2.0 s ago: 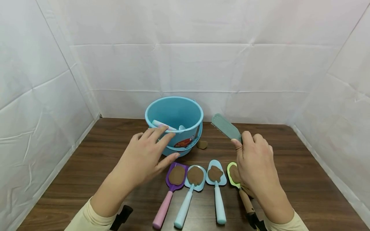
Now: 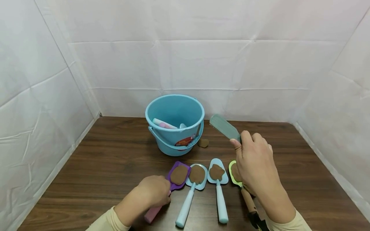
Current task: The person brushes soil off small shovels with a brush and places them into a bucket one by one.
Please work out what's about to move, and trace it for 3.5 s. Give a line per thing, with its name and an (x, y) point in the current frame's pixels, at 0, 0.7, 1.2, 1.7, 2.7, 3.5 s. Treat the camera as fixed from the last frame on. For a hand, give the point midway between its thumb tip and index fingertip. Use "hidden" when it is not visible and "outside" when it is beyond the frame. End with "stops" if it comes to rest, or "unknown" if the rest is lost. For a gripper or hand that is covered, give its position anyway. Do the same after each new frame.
grey-green brush: (229, 130) (228, 131) (226, 132) (221, 136) (203, 146) (223, 133)
purple shovel with pink handle: (171, 189) (163, 181) (169, 171) (175, 153) (183, 144) (187, 148)
left hand: (168, 194) (161, 182) (164, 171) (172, 154) (179, 147) (182, 148)
right hand: (237, 145) (236, 145) (234, 145) (229, 150) (216, 155) (233, 145)

